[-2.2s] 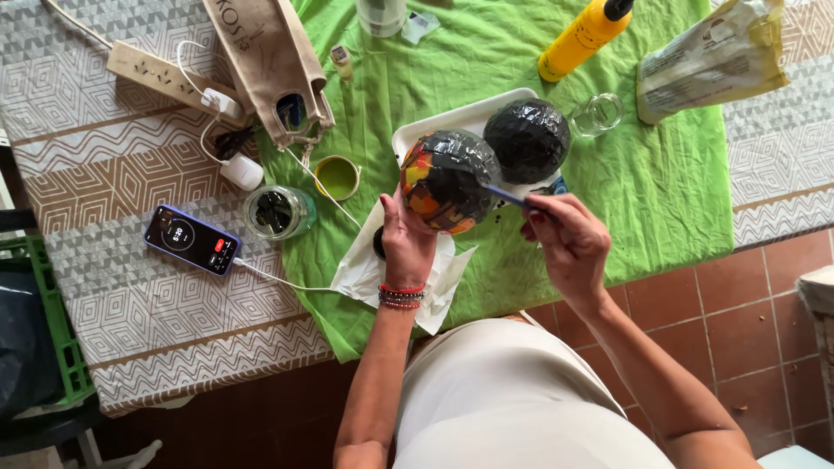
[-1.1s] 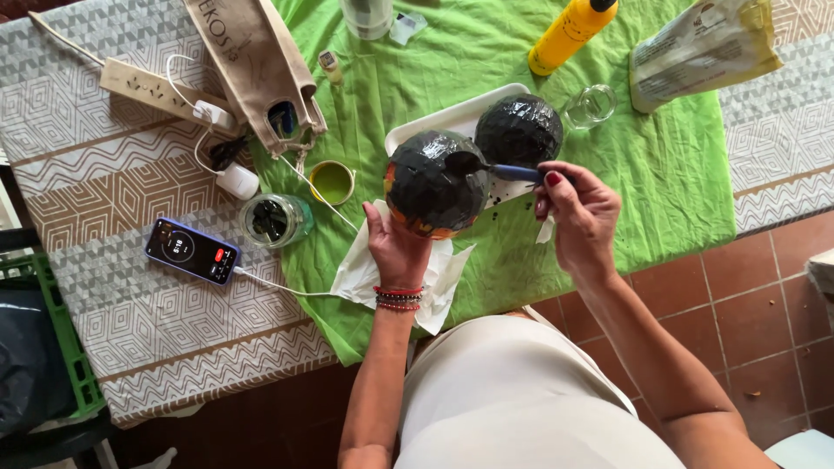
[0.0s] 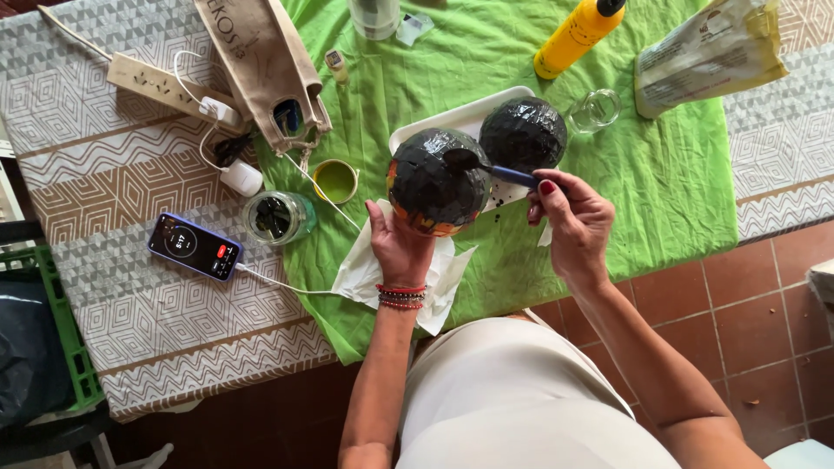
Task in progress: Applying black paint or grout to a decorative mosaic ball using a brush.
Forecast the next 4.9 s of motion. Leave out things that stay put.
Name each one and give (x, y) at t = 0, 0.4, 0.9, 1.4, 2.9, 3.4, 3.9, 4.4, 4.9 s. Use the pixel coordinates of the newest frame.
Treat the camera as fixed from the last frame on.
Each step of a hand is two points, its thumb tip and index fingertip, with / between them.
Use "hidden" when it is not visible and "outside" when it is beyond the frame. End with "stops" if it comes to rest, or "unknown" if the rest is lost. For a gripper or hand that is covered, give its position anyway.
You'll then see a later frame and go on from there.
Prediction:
colorful mosaic ball: (439, 181) (441, 181) (441, 181) (441, 180) (444, 163) (443, 158) (441, 121) (442, 138) (436, 112)
blue-handled spoon: (499, 171) (500, 173) (500, 192) (497, 169) (548, 161) (466, 242) (452, 233) (441, 227) (430, 220)
left hand: (369, 201)/(406, 177) (368, 199)/(406, 173) (371, 198)/(406, 171) (371, 195)/(398, 162) (435, 122)/(390, 136) (463, 110)/(393, 106) (432, 83)/(409, 101) (424, 93)/(436, 116) (381, 94)/(376, 90)
right hand: (546, 184)/(540, 175) (548, 184)/(542, 173) (528, 198)/(523, 186) (540, 179)/(535, 169) (588, 174)/(582, 167) (492, 251)/(479, 238) (436, 251)/(410, 242) (430, 236)/(417, 227) (441, 218)/(435, 215)

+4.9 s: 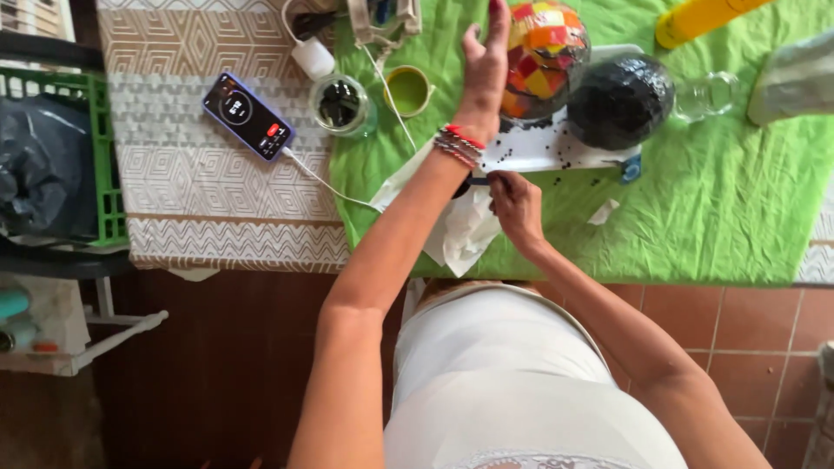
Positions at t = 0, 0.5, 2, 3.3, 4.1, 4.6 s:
colorful mosaic ball: (537, 60) (532, 75) (502, 86) (531, 94) (547, 87) (544, 86)
blue-handled spoon: (482, 181) (472, 187) (595, 152) (621, 106) (627, 114) (617, 114)
left hand: (496, 15)/(474, 24) (449, 49)/(502, 32) (403, 82)/(463, 68) (420, 100)/(495, 67) (430, 94)/(511, 65) (431, 91)/(512, 68)
right hand: (495, 182)/(489, 178) (496, 187)/(485, 183) (654, 161)/(640, 154) (658, 133)/(649, 117) (663, 144)/(653, 127) (649, 148)/(637, 130)

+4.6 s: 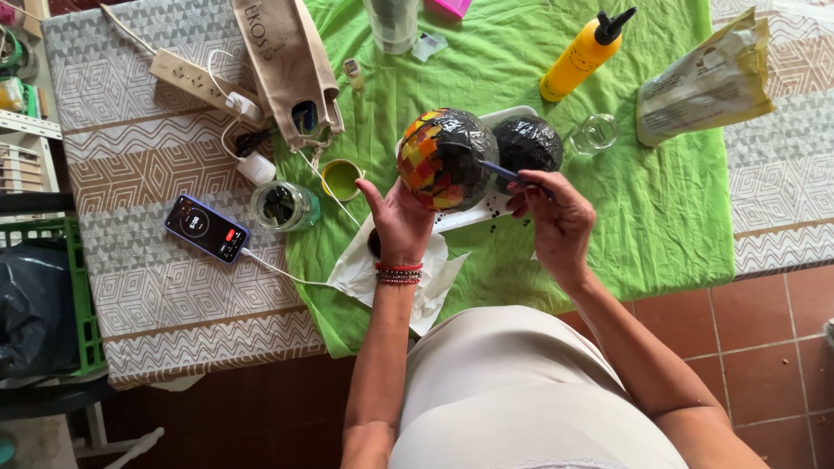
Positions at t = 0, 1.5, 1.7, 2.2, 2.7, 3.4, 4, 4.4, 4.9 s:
left hand: (358, 180)/(419, 150) (351, 169)/(420, 146) (350, 170)/(421, 149) (347, 164)/(410, 173) (351, 171)/(419, 159) (350, 171)/(419, 147) (352, 173)/(414, 146) stops
right hand: (530, 189)/(519, 178) (542, 179)/(535, 170) (539, 179)/(532, 170) (537, 178)/(529, 170) (533, 179)/(527, 168) (530, 185)/(521, 178) (526, 187)/(516, 179) (540, 183)/(531, 175) (539, 186)/(530, 181)

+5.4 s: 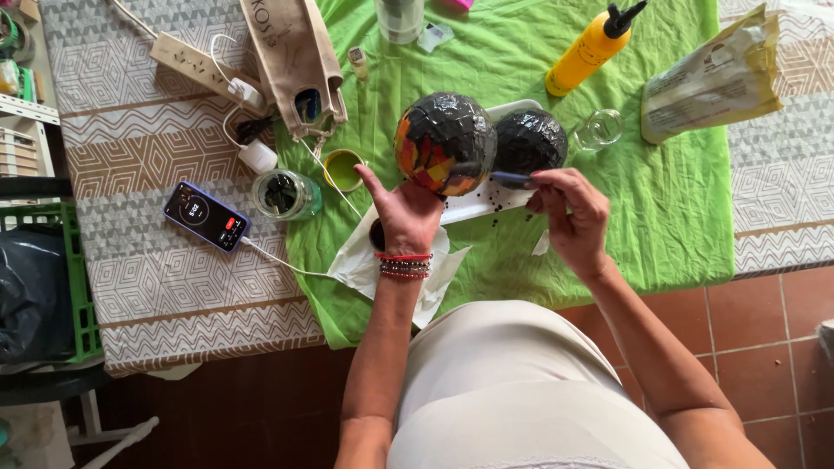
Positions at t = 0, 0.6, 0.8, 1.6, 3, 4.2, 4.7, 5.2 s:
blue-handled spoon: (506, 177) (511, 166) (507, 173) (504, 180) (502, 155) (510, 137) (508, 155) (507, 163)
left hand: (353, 166)/(421, 140) (351, 167)/(419, 142) (349, 168)/(417, 141) (351, 167)/(415, 141) (354, 174)/(415, 150) (354, 172)/(420, 152) (353, 172)/(416, 154) (350, 173)/(414, 156)
right hand: (544, 182)/(534, 178) (536, 183)/(530, 170) (534, 191)/(526, 179) (532, 193)/(524, 183) (534, 164)/(528, 151) (548, 153)/(542, 139) (548, 167)/(540, 151) (545, 168)/(537, 157)

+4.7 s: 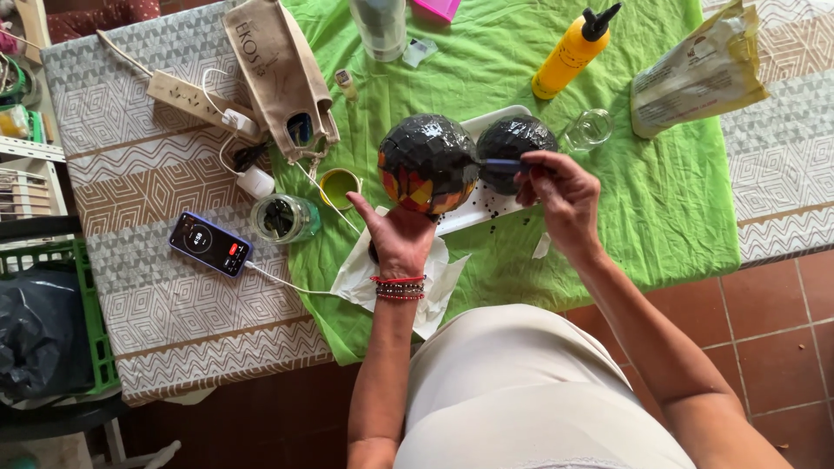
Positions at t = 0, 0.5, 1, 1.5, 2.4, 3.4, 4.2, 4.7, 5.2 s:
colorful mosaic ball: (427, 164) (425, 163) (424, 165) (419, 161) (420, 167) (429, 176) (428, 171) (429, 180) (435, 185)
left hand: (346, 189)/(407, 167) (342, 191)/(405, 169) (344, 191)/(405, 171) (341, 190)/(402, 171) (344, 195)/(405, 171) (352, 199)/(401, 180) (339, 195)/(405, 166) (352, 200)/(405, 173) (359, 200)/(406, 173)
right hand: (536, 173)/(528, 158) (534, 174)/(526, 163) (546, 163)/(537, 154) (535, 170)/(529, 159) (537, 176)/(528, 166) (546, 171)/(537, 161) (525, 183)/(523, 162) (508, 186)/(499, 169) (511, 186)/(502, 170)

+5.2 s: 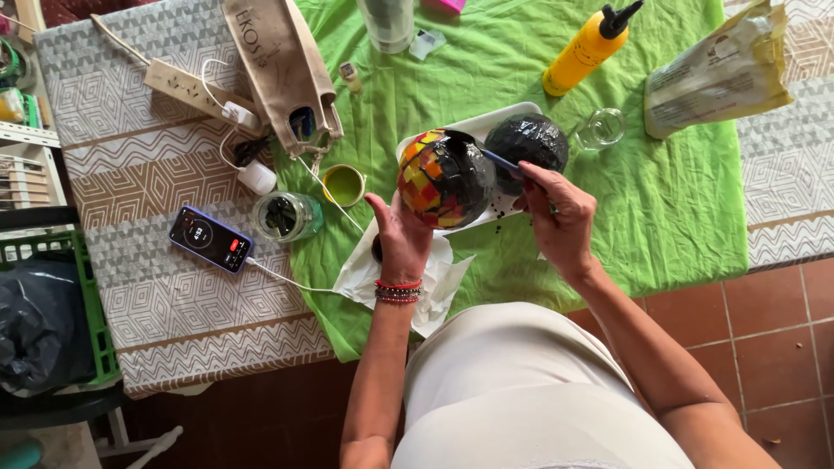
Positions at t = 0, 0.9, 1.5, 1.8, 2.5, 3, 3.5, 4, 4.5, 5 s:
colorful mosaic ball: (446, 179) (426, 157) (417, 170) (414, 171) (413, 174) (408, 177) (407, 178) (410, 174) (451, 176) (454, 175)
blue-handled spoon: (502, 163) (472, 241) (442, 241) (430, 241) (439, 236) (451, 234) (473, 228) (516, 199) (513, 158) (513, 181)
left hand: (366, 192)/(416, 165) (357, 161)/(412, 136) (349, 180)/(394, 152) (347, 181)/(392, 152) (343, 181)/(383, 164) (340, 183)/(379, 164) (340, 182)/(379, 162) (342, 186)/(380, 162) (369, 197)/(414, 162) (373, 196)/(418, 162)
right hand: (526, 183)/(518, 166) (508, 259)/(495, 236) (444, 244)/(429, 231) (446, 250)/(434, 237) (445, 237)/(443, 234) (470, 229)/(462, 226) (498, 223)/(491, 220) (560, 201)/(551, 193) (560, 174)/(552, 159) (547, 206)/(539, 191)

